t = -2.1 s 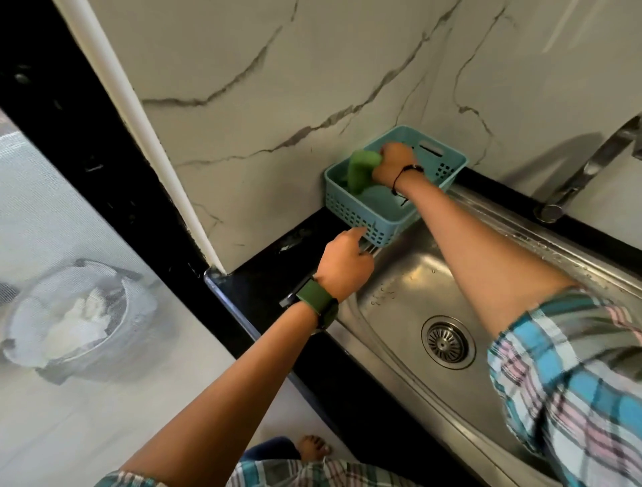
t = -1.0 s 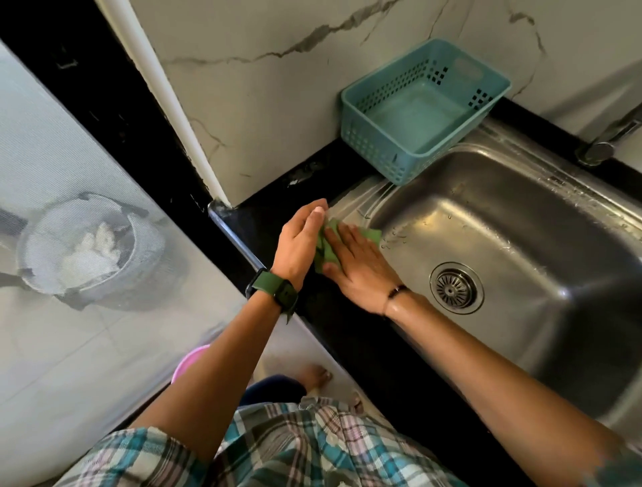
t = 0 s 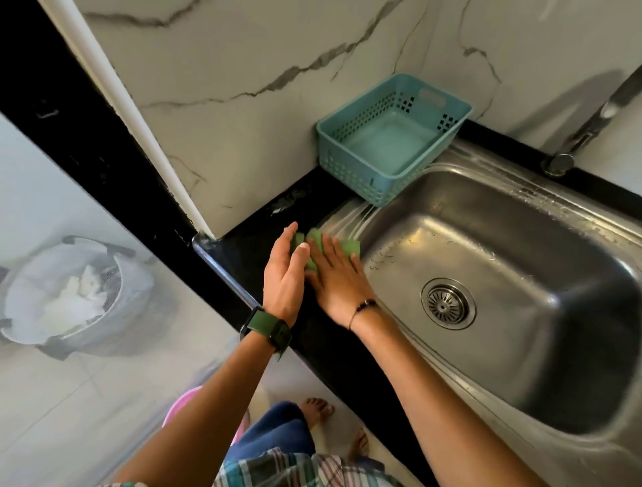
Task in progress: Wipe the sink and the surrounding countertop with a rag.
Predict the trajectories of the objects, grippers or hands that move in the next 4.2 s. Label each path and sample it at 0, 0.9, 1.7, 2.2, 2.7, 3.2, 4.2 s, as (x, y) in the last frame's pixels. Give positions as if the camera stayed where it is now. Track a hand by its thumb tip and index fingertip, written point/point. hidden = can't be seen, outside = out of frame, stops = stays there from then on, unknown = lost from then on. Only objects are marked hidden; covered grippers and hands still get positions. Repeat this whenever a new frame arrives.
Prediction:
green cleaning rag: (323, 249) (348, 251) (337, 273) (353, 266) (369, 321) (558, 459) outside
left hand: (305, 245)/(298, 221) (337, 234)/(327, 208) (341, 224)/(329, 216) (347, 232)/(342, 233) (379, 249)/(382, 251) (472, 352)/(462, 336) (586, 439)/(566, 422)
right hand: (308, 269)/(312, 235) (316, 269)/(328, 234) (322, 269)/(336, 237) (326, 282)/(331, 253) (364, 322)/(364, 289) (553, 479)/(553, 433) outside

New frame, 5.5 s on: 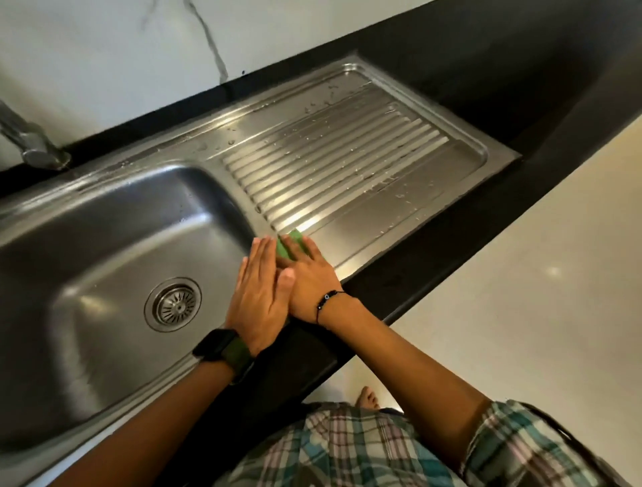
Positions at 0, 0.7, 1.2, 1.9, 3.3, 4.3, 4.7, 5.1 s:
green cleaning rag: (291, 245) (355, 212) (386, 212) (399, 207) (469, 186) (350, 275) (198, 406) (160, 441)
left hand: (289, 270)/(271, 234) (294, 271)/(282, 242) (363, 231)/(354, 209) (365, 197)/(369, 174) (398, 196)/(394, 172) (350, 233)/(367, 238) unknown
right hand: (265, 279)/(255, 240) (345, 228)/(340, 204) (368, 225)/(367, 212) (378, 213)/(389, 190) (473, 191)/(470, 175) (343, 290)/(344, 261) (204, 435)/(178, 410) unknown

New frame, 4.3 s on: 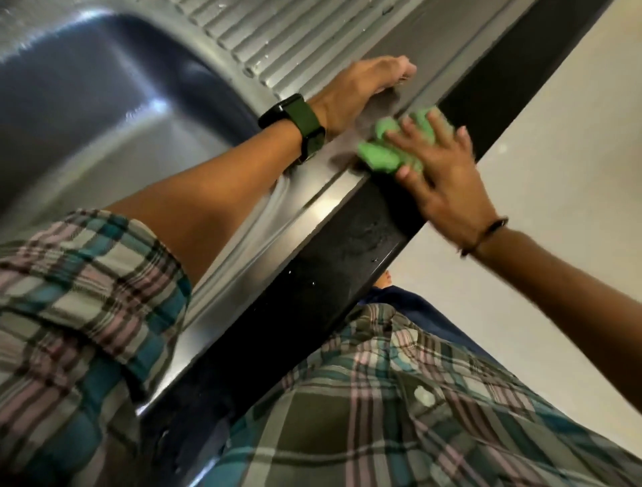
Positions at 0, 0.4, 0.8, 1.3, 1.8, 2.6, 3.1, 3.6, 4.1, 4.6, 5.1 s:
green cleaning rag: (403, 143) (257, 316) (227, 358) (186, 416) outside (244, 328) (379, 71) outside outside outside outside
right hand: (400, 162)/(389, 127) (276, 342)/(235, 325) unknown

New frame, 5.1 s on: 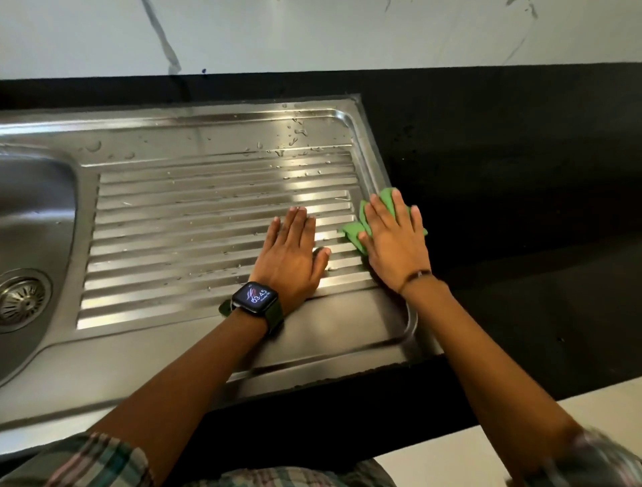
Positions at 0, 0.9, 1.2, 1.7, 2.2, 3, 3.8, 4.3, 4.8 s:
green cleaning rag: (377, 220) (329, 277) (323, 195) (368, 256) (192, 294) (312, 276) (128, 290) (207, 271) (85, 277)
left hand: (325, 245)/(311, 210) (296, 253)/(281, 218) (283, 247)/(273, 216) (159, 302)/(139, 266) (136, 300)/(134, 261) (51, 341)/(51, 295) (27, 306)/(33, 283) (10, 305)/(37, 282) (34, 299)/(34, 275)
right hand: (363, 229)/(368, 200) (325, 295)/(321, 255) (322, 203)/(317, 182) (366, 278)/(366, 242) (205, 303)/(201, 287) (308, 292)/(327, 269) (138, 299)/(133, 283) (215, 288)/(201, 268) (80, 299)/(73, 287)

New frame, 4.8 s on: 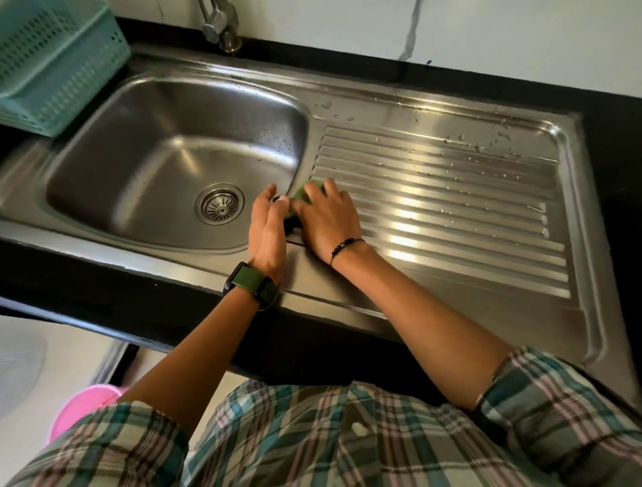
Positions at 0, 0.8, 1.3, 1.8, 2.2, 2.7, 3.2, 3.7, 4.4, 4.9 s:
green cleaning rag: (305, 199) (336, 192) (512, 237) (407, 210) (542, 247) (409, 202) (507, 215) (494, 204) (386, 180) (426, 182)
left hand: (286, 199)/(278, 184) (306, 174)/(311, 164) (396, 229)/(397, 206) (392, 227)/(388, 206) (404, 235)/(397, 210) (393, 215)/(380, 202) (362, 199)/(354, 181) (348, 197)/(339, 178) (326, 192)/(325, 170) (300, 199)/(305, 165)
right hand: (298, 213)/(292, 203) (312, 198)/(315, 196) (533, 260)/(506, 230) (390, 234)/(385, 219) (561, 268)/(546, 241) (404, 215)/(400, 201) (512, 232)/(512, 211) (510, 225)/(493, 199) (403, 196)/(387, 174) (412, 196)/(420, 181)

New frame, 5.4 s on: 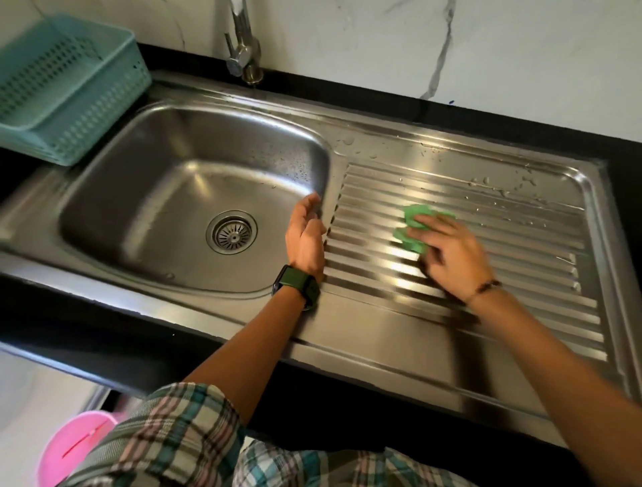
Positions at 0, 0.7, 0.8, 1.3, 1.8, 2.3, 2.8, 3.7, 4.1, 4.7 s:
green cleaning rag: (418, 227) (331, 191) (330, 187) (407, 198) (426, 198) (414, 192) (358, 155) (416, 174) (442, 174) (564, 210)
left hand: (323, 230)/(319, 201) (333, 214)/(324, 188) (341, 214)/(337, 187) (374, 182)/(369, 169) (354, 169)/(347, 154) (361, 174)/(352, 159) (356, 170)/(346, 151) (383, 181)/(370, 159) (439, 192)/(430, 173) (458, 208)/(445, 181)
right hand: (430, 252)/(408, 233) (327, 226)/(310, 205) (331, 219)/(320, 205) (410, 222)/(395, 197) (417, 222)/(414, 197) (422, 213)/(405, 193) (344, 179)/(338, 169) (400, 191)/(399, 179) (429, 202)/(422, 176) (555, 224)/(551, 202)

